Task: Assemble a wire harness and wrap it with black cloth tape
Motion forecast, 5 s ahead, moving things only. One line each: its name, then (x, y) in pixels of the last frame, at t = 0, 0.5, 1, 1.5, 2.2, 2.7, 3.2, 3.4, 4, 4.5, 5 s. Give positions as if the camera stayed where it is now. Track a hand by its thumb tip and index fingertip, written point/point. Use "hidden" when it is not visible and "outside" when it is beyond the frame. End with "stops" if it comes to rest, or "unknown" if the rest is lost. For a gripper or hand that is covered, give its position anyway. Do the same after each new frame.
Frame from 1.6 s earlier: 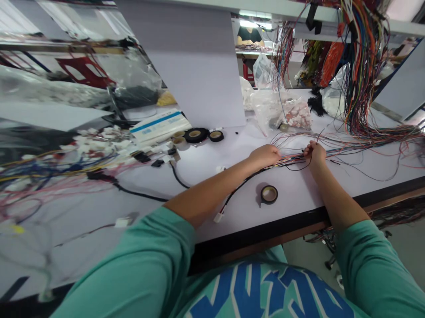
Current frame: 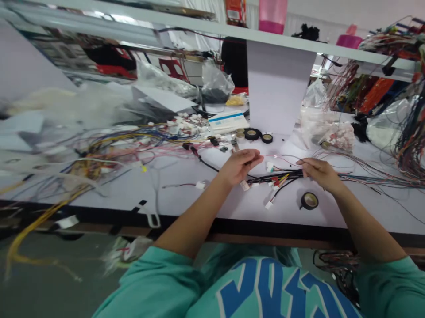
left hand: (255, 155)/(256, 153) (252, 166)/(252, 161) (257, 166)/(254, 164) (256, 164)/(254, 165) (259, 168)/(256, 169) (248, 165)/(247, 164) (246, 159)/(246, 158) (255, 148)/(257, 148) (315, 160)/(315, 164) (312, 168)/(313, 168) (301, 154)/(299, 153)
right hand: (302, 165)/(296, 165) (262, 163)/(258, 163) (267, 159)/(264, 164) (267, 161)/(266, 167) (262, 164)/(261, 168) (282, 166)/(281, 169) (288, 167)/(286, 173) (290, 165)/(288, 171) (319, 151)/(312, 154) (319, 154)/(312, 156) (308, 206)/(306, 205)

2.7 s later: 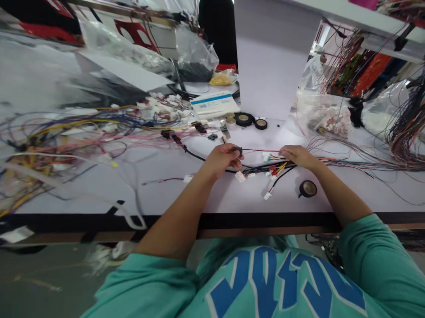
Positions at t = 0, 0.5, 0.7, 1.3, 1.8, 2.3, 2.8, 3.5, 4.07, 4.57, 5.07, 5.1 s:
multicolored wire harness: (297, 162) (295, 161) (297, 162) (302, 162) (304, 162) (302, 162) (305, 163) (304, 164) (308, 163) stops
black cloth tape roll: (307, 188) (307, 188) (307, 188) (307, 188) (307, 188) (304, 189) (317, 155) (316, 157) (310, 143) (323, 165) (307, 147) (305, 146)
left hand: (242, 154)/(241, 153) (240, 147)/(240, 147) (250, 135)/(252, 134) (314, 148)/(314, 152) (311, 156)/(312, 156) (300, 141)/(298, 140) (310, 158)/(313, 152) (316, 152)/(315, 154) (318, 157)/(312, 154) (321, 160)/(319, 157) unknown
right hand: (279, 154)/(277, 157) (284, 155)/(282, 161) (287, 153)/(285, 159) (320, 138)/(311, 140) (320, 141)/(311, 143) (306, 194)/(304, 193) (318, 160)/(320, 165) (315, 160)/(313, 160) (315, 153)/(313, 152) (329, 150)/(329, 153) (321, 154)/(321, 156) (320, 154)/(320, 157)

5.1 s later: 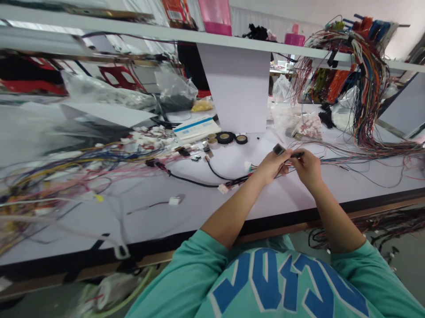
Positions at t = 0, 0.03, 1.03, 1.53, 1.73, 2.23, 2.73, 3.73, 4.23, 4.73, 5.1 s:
black cloth tape roll: (278, 152) (277, 151) (277, 151) (292, 152) (289, 150) (287, 164) (278, 147) (287, 143) (291, 165) (290, 152) (291, 142)
right hand: (291, 155)/(292, 157) (290, 156)/(292, 158) (285, 156)/(290, 161) (293, 156)/(297, 159) (293, 156)/(295, 157) (295, 153)/(298, 156) (291, 153)/(295, 156) (295, 144)/(298, 147) (301, 144)/(303, 148) (298, 144)/(301, 148) (297, 143)/(301, 147)

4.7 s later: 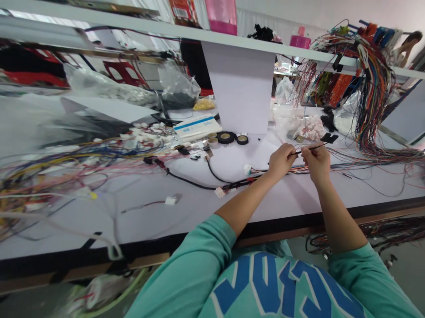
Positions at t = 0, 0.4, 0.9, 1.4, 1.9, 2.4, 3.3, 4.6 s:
black cloth tape roll: (292, 155) (293, 146) (294, 150) (295, 155) (295, 153) (292, 168) (285, 160) (285, 166)
left hand: (294, 155)/(293, 158) (294, 148)/(289, 145) unknown
right hand: (300, 148)/(302, 151) (299, 146)/(303, 150) (304, 146)/(307, 152) (303, 151)/(307, 154) (297, 152)/(301, 154) (299, 151)/(304, 155) (284, 162)/(280, 157) (284, 165)/(280, 165)

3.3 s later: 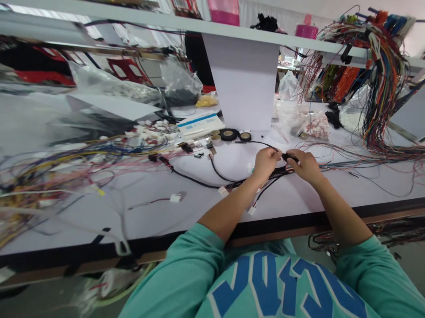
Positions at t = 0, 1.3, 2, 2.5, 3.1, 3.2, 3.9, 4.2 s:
black cloth tape roll: (289, 158) (288, 164) (283, 164) (283, 167) (286, 172) (289, 170) (289, 172) (285, 179)
left hand: (280, 152)/(281, 158) (281, 159)/(284, 162) (285, 152)/(287, 156) (285, 158)/(282, 165) (284, 160)/(283, 163) (282, 162)/(283, 164) (289, 164)/(290, 168) (284, 162)/(287, 165)
right hand: (288, 160)/(284, 155) (288, 163)/(283, 162) (285, 166)/(285, 169) (283, 163)/(284, 166) (291, 178)/(284, 176) (290, 175)/(287, 169) (285, 169)/(282, 169) (295, 168)/(288, 160)

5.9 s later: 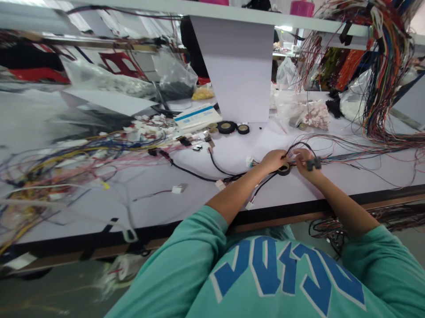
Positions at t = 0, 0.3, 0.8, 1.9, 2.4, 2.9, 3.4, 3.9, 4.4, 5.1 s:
black cloth tape roll: (284, 169) (288, 168) (289, 158) hidden hidden (288, 182) hidden hidden hidden hidden
right hand: (294, 162)/(286, 156) (287, 179)/(281, 178) (293, 160)/(284, 160) (292, 162)/(286, 158) (291, 163)/(293, 167) (284, 180)/(283, 182) (291, 162)/(291, 165) stops

